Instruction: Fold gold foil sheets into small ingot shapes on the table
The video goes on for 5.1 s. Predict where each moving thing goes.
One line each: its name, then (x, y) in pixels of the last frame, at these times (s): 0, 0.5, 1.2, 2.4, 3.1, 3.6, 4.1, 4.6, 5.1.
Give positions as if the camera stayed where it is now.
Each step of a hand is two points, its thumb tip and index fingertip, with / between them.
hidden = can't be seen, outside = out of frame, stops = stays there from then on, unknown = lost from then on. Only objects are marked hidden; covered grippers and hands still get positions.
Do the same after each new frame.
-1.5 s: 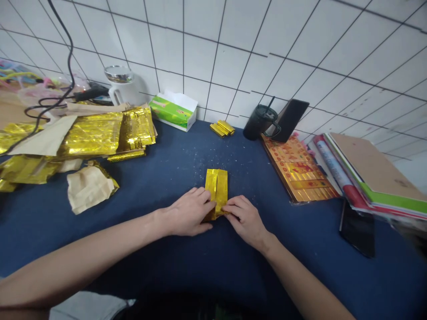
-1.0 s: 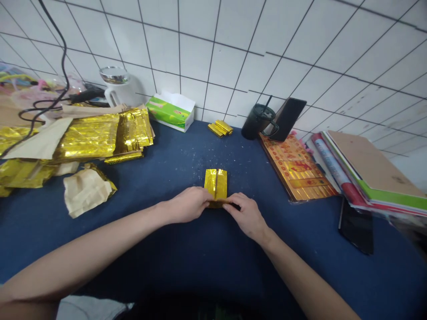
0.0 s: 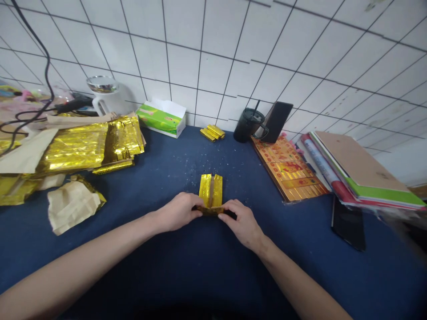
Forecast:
left hand: (201, 212)/(206, 214) (202, 210)/(204, 208) (201, 208)/(202, 206) (201, 210)/(206, 201) (198, 208)/(203, 205) (204, 223)/(209, 213) (213, 246)/(210, 212) (209, 249)/(210, 214) (207, 247)/(207, 211)
right hand: (221, 213)/(218, 213) (222, 210)/(223, 216) (222, 210)/(222, 214) (221, 208)/(221, 204) (221, 208)/(219, 208) (221, 209)/(219, 210) (220, 217)/(213, 211) (214, 240)/(210, 217) (209, 255)/(208, 220)

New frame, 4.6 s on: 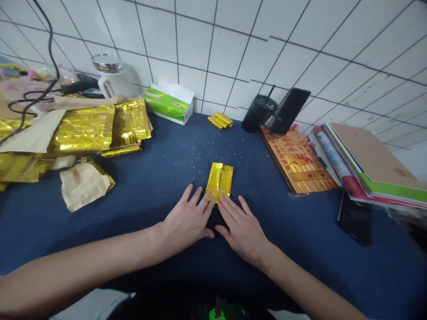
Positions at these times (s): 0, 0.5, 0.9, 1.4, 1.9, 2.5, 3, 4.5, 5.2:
folded gold foil sheet: (220, 182) (222, 183) (225, 186) (225, 185) (222, 185) (215, 202) (217, 204) (218, 199) (220, 199)
left hand: (214, 233)/(216, 201) (213, 232)/(213, 198) (205, 200)/(209, 187) (209, 199)/(209, 190) (210, 207)/(213, 194) (199, 190)/(204, 187) (206, 192)/(206, 190) (218, 207)/(218, 186) (206, 211)/(213, 187)
right hand: (219, 226)/(216, 204) (214, 239)/(214, 206) (191, 253)/(199, 208) (216, 210)/(207, 200) (215, 198)/(210, 185) (214, 211)/(215, 196) (227, 185)/(216, 178) (217, 205)/(220, 181) (223, 202)/(220, 183)

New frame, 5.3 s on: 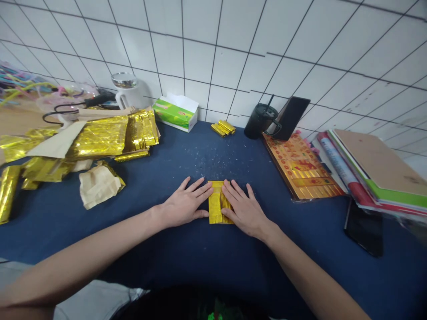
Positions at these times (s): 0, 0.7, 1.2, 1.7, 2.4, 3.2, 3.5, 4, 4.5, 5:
left hand: (209, 214)/(215, 191) (213, 215)/(215, 193) (213, 217)/(217, 190) (214, 219)/(217, 189) (214, 216)/(218, 192) (213, 229)/(226, 203) (211, 234)/(225, 203) (217, 217)/(221, 202) (213, 206)/(216, 207) (212, 204)/(219, 198)
right hand: (223, 207)/(222, 187) (218, 213)/(216, 191) (224, 210)/(221, 190) (213, 207)/(214, 185) (225, 209)/(223, 188) (243, 218)/(227, 209) (234, 217)/(225, 218) (229, 206)/(226, 210) (229, 203)/(228, 207) (229, 206)/(228, 206)

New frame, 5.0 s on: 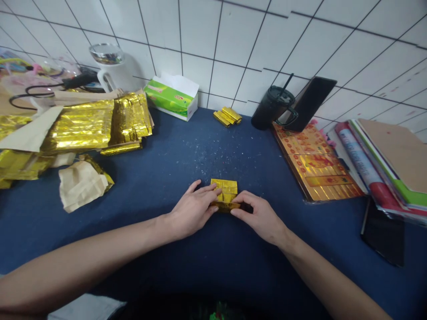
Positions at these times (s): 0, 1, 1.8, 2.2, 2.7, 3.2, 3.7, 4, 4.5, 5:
left hand: (214, 207)/(221, 200) (212, 213)/(219, 206) (212, 210)/(217, 206) (213, 207)/(220, 196) (213, 209)/(224, 194) (215, 212)/(225, 204) (216, 212)/(223, 205) (215, 215)/(228, 206) (216, 225)/(228, 209) (216, 226)/(227, 209)
right hand: (233, 209)/(232, 209) (233, 209)/(229, 213) (233, 207)/(235, 219) (233, 207)/(238, 217) (233, 205)/(238, 216) (235, 203)/(237, 214) (234, 205)/(238, 213) (234, 206)/(238, 212) (237, 206)/(240, 206) (238, 206)/(241, 209)

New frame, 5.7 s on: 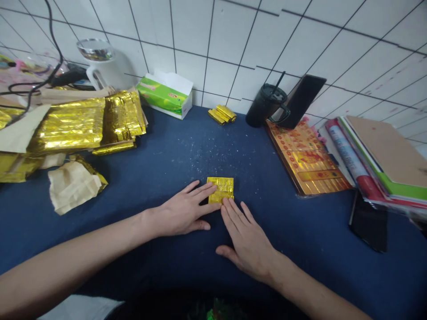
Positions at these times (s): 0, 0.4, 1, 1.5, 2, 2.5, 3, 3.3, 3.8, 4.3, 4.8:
left hand: (208, 226)/(222, 205) (203, 229)/(221, 210) (201, 220)/(217, 209) unknown
right hand: (217, 246)/(220, 209) (219, 242)/(219, 209) (220, 240)/(218, 210) (223, 235)/(218, 210) (229, 201)/(223, 183) (227, 189)/(213, 181) (226, 187)/(218, 174) (218, 195)/(213, 172) (210, 209)/(210, 176) (216, 221)/(219, 189) (213, 224)/(218, 189)

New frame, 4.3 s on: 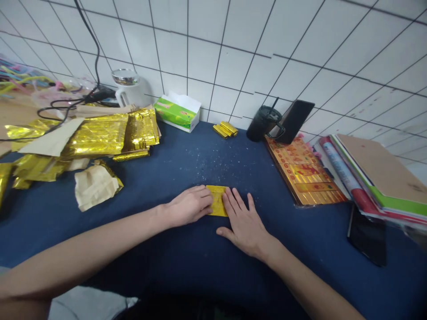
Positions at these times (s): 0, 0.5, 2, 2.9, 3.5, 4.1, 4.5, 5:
left hand: (214, 211)/(213, 205) (222, 243)/(217, 196) (220, 258)/(217, 205) (225, 247)/(220, 198) (243, 247)/(232, 192) (221, 234)/(215, 191) (212, 252)/(222, 208) (211, 251)/(220, 207)
right hand: (219, 226)/(222, 196) (216, 229)/(221, 196) (216, 228)/(222, 196) (213, 217)/(219, 189) (216, 217)/(217, 192) (213, 220)/(220, 189) unknown

